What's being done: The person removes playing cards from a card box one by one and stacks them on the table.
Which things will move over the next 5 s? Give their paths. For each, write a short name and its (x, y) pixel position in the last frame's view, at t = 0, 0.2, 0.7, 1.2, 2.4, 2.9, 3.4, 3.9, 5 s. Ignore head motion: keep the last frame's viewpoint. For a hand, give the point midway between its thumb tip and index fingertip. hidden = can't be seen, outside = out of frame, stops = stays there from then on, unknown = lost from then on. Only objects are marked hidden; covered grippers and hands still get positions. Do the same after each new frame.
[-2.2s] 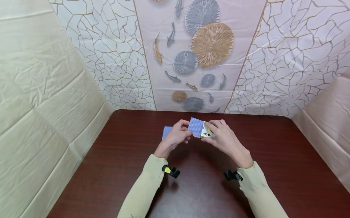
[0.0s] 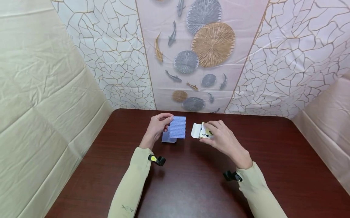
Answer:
blue-backed playing card: (178, 127) (176, 127) (173, 130) (172, 129) (171, 133) stops
left hand: (177, 117) (175, 117) (173, 120) (171, 121) (170, 125) (170, 126) (170, 126) (168, 122) (182, 117)

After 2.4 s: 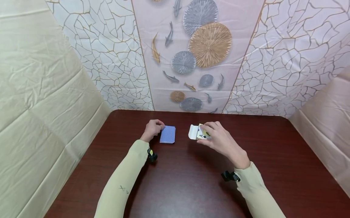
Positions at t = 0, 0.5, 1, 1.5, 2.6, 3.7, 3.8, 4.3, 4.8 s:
left hand: (168, 126) (168, 126) (168, 126) (166, 123) (180, 118) (194, 126) (195, 126) (196, 132) (197, 134)

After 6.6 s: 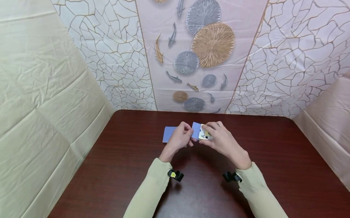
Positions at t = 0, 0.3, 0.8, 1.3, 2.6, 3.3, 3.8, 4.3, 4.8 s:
blue-backed playing card: (196, 130) (197, 130) (196, 129) (195, 127) (193, 124) (187, 122) (182, 124) (178, 125) (175, 128)
left hand: (196, 130) (197, 130) (196, 129) (192, 126) (185, 120) (181, 117) (178, 115) (176, 116) (175, 118)

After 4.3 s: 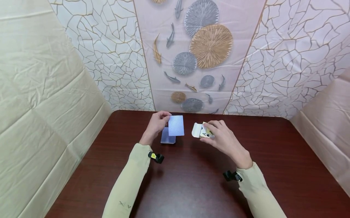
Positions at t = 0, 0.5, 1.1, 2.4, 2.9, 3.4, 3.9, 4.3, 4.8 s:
blue-backed playing card: (176, 125) (173, 128) (170, 130) (169, 134) stops
left hand: (174, 116) (173, 119) (170, 120) (169, 125) (169, 126) (169, 126) (169, 123) (171, 121) (174, 120)

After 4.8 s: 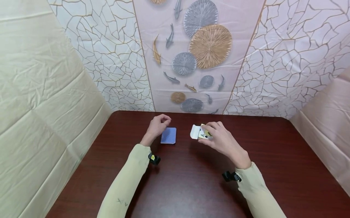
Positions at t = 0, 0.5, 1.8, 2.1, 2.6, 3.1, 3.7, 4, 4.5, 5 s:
left hand: (174, 120) (180, 123) (198, 132) (199, 133) (199, 135) (198, 139) stops

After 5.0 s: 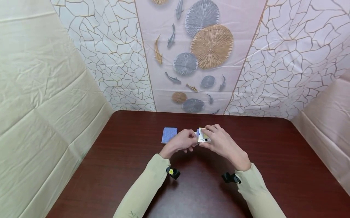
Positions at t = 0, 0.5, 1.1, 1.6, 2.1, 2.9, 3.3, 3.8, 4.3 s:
blue-backed playing card: (197, 133) (198, 132) (199, 131) (198, 130) (197, 130) (196, 129) (196, 128) (195, 127) (192, 125)
left hand: (199, 140) (200, 135) (199, 133) (197, 131) (196, 130) (193, 128) (192, 127) (191, 127) (186, 124)

